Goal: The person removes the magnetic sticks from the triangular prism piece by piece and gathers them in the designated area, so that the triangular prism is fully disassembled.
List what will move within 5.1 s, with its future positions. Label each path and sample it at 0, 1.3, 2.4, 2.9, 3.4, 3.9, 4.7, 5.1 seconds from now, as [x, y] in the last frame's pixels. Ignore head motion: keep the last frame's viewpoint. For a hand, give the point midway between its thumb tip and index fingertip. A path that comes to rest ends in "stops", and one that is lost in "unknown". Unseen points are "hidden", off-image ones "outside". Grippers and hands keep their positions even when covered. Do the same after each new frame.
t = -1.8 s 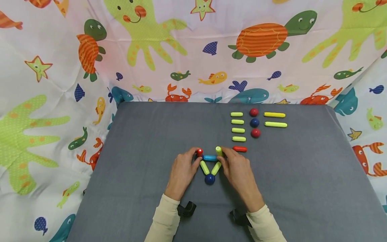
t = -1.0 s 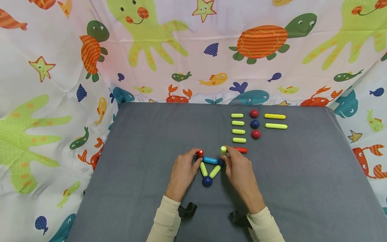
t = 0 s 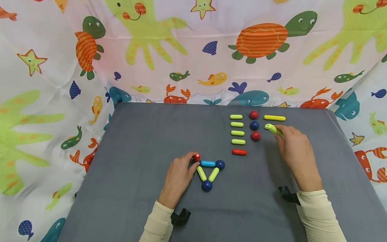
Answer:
short red magnetic stick: [197, 157] [197, 157] [197, 157] [197, 157] [194, 160] [194, 161] [209, 155] [224, 150]
right hand: [276, 132] [278, 137] [205, 155] [198, 160] [194, 163] [195, 164] [210, 157] [224, 153]

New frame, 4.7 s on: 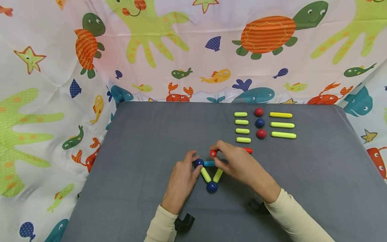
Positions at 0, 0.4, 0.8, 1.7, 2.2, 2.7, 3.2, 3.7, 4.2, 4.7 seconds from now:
short red magnetic stick: [213, 154] [229, 149] [244, 152] [244, 161] [244, 160] hidden hidden hidden hidden hidden
right hand: [214, 156] [229, 152] [244, 154] [246, 162] [246, 161] [233, 162] [222, 166] stops

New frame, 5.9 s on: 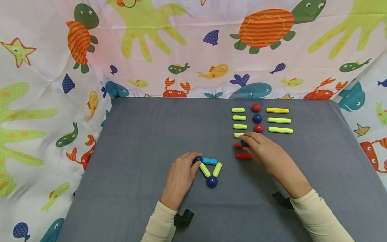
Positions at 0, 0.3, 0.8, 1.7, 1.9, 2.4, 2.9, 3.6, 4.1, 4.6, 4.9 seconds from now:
dark blue magnetic ball: [245, 143] [256, 139] [263, 140] stops
short lime-green magnetic stick: [217, 169] [217, 169] [217, 169] [217, 169] [217, 169] hidden hidden hidden hidden [240, 168] [242, 168]
right hand: [243, 146] [253, 142] [261, 142] [259, 143] [253, 145] [218, 175] [217, 176] [220, 178] [229, 174] [239, 169] [241, 169]

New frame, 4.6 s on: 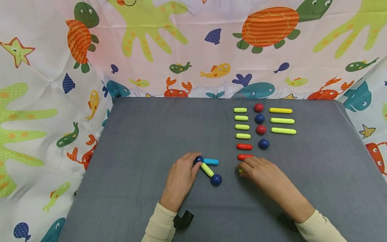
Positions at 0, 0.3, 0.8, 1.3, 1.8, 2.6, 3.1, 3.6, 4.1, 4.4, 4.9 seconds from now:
short lime-green magnetic stick: [241, 171] [244, 170] [242, 170] [251, 171] stops
short light blue magnetic stick: [211, 161] [211, 161] [211, 161] [211, 164] [209, 165] hidden hidden [226, 158] [249, 160] [250, 170] [247, 180]
dark blue magnetic ball: [198, 160] [199, 160] [199, 160] [199, 161] [200, 161] [199, 162] [199, 161] [198, 162] [198, 164] [197, 166] [197, 171]
left hand: [203, 158] [203, 158] [203, 158] [203, 159] [204, 159] [204, 159] [204, 159] [203, 160] [203, 165] [202, 168] [201, 172]
right hand: [240, 171] [242, 170] [241, 170] [237, 170] [213, 166] [212, 163] [214, 163] [227, 158] [250, 164] [251, 172] [248, 181]

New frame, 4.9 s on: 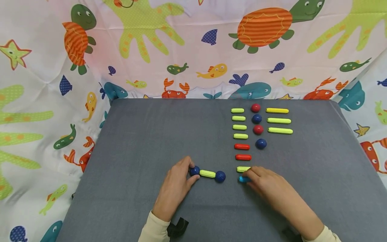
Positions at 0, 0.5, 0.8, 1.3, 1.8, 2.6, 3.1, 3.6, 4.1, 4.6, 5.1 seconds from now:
dark blue magnetic ball: [220, 177] [221, 175] [221, 175] hidden hidden hidden [260, 159] [266, 160] stops
right hand: [245, 180] [246, 182] [242, 179] [215, 177] [217, 177] [232, 164] [256, 159] [263, 160] [262, 158] [256, 158] [223, 167]

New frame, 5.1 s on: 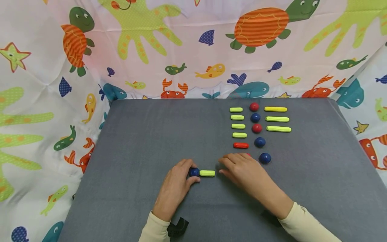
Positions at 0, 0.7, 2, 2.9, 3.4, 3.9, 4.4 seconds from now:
short lime-green magnetic stick: [207, 173] [202, 173] [202, 173] [223, 167] [243, 176] [248, 192] [248, 194]
right hand: [222, 166] [202, 173] [202, 173] [220, 168] [242, 178] [248, 192] [248, 194]

